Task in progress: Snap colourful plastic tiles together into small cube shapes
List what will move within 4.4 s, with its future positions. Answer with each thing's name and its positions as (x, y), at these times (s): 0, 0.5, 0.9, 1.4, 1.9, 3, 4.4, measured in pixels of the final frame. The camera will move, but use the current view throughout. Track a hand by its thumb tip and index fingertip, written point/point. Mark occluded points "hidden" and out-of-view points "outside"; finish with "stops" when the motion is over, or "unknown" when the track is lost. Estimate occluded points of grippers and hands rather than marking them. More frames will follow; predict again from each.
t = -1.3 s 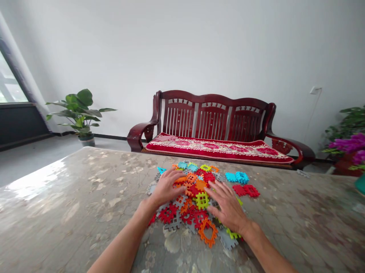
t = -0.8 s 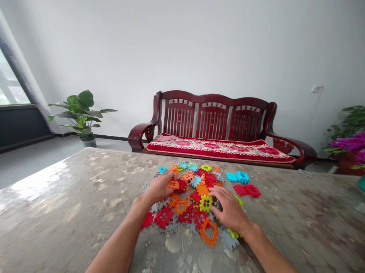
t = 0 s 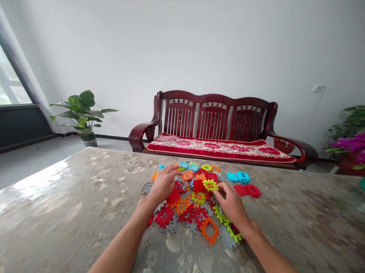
orange open frame tile: (210, 231) (210, 231) (210, 231) (204, 218) (192, 205) stops
solid red square tile: (245, 227) (245, 227) (245, 227) (245, 227) (245, 227) (245, 227) (242, 200)
left hand: (172, 181)/(182, 176) (199, 201)/(197, 193) (188, 190)/(189, 187) (204, 213)/(211, 199) (170, 173)/(171, 170) (153, 178)/(153, 177) (154, 177)/(154, 176)
right hand: (216, 191)/(216, 190) (218, 189)/(213, 189) (214, 193)/(210, 185) (239, 180)/(230, 179) (241, 210)/(230, 193) (230, 191)/(224, 186) (251, 208)/(239, 197)

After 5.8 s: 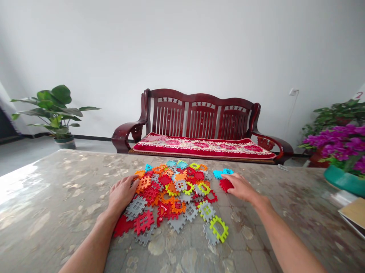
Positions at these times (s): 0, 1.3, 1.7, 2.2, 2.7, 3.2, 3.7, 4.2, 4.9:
red open frame tile: (211, 196) (211, 196) (212, 197) (220, 195) (222, 198) (222, 200) (237, 185) stops
right hand: (231, 190)/(222, 176) (226, 191)/(216, 180) (215, 202)/(208, 187) (221, 192)/(217, 188) (224, 205)/(217, 192) (226, 205)/(217, 188) (241, 189)/(239, 171) (241, 188)/(239, 174) (233, 185)/(240, 175)

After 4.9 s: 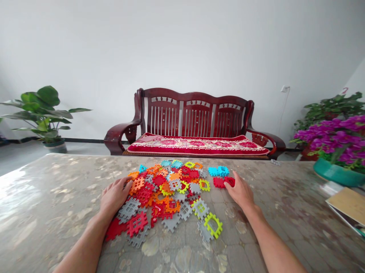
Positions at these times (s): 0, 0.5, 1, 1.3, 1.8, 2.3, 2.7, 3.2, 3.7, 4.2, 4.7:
right hand: (228, 182)/(234, 172) (231, 184)/(233, 173) (231, 185)/(233, 174) (231, 185)/(233, 174) (229, 184)/(232, 173) (231, 186)/(232, 174) (231, 186)/(230, 173) (206, 192)/(204, 187) (206, 191)/(204, 189) (192, 200)/(185, 182) (190, 189)/(189, 188)

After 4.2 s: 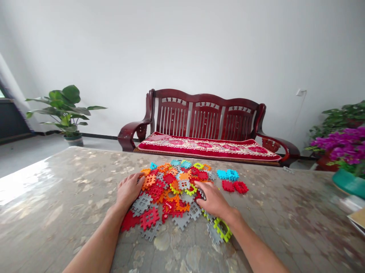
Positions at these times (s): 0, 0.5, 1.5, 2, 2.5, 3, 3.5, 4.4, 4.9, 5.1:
red toothed tile: hidden (195, 192) (204, 188) (206, 184) (241, 183) stops
right hand: (201, 200)/(194, 182) (200, 189)/(199, 188) (204, 192)/(206, 181) (206, 188)/(205, 177) (241, 184)/(247, 175) (240, 186)/(249, 176) (240, 189)/(249, 176) (239, 190)/(235, 178) (213, 210)/(211, 192) (218, 235)/(207, 192)

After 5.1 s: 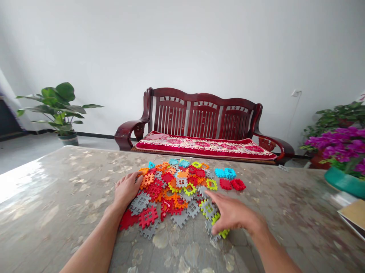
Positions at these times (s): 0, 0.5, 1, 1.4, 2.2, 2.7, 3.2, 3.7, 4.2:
lime green open frame tile: (219, 224) (212, 213) (199, 200) stops
red square tile: hidden hidden hidden hidden (200, 172) (200, 172) (200, 173) (202, 173) (202, 183)
right hand: (216, 232)/(205, 191) (217, 221)/(204, 194) (203, 190)/(201, 179) (217, 184)/(212, 179) (211, 192)/(205, 184) (209, 186)/(205, 181) (204, 176)/(200, 172) (209, 173)/(206, 172) (202, 183)/(202, 178)

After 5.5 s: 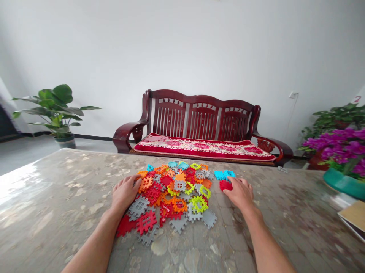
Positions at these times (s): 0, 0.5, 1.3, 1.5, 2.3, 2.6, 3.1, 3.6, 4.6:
red square tile: hidden hidden hidden hidden (190, 173) (190, 173) (190, 173) (201, 176) (208, 187)
right hand: (227, 189)/(227, 178) (227, 190)/(222, 177) (225, 190)/(219, 178) (226, 191)/(217, 180) (213, 189)/(206, 184) (202, 188)/(198, 182) (193, 179)/(189, 173) (208, 178)/(203, 176) (213, 192)/(206, 182)

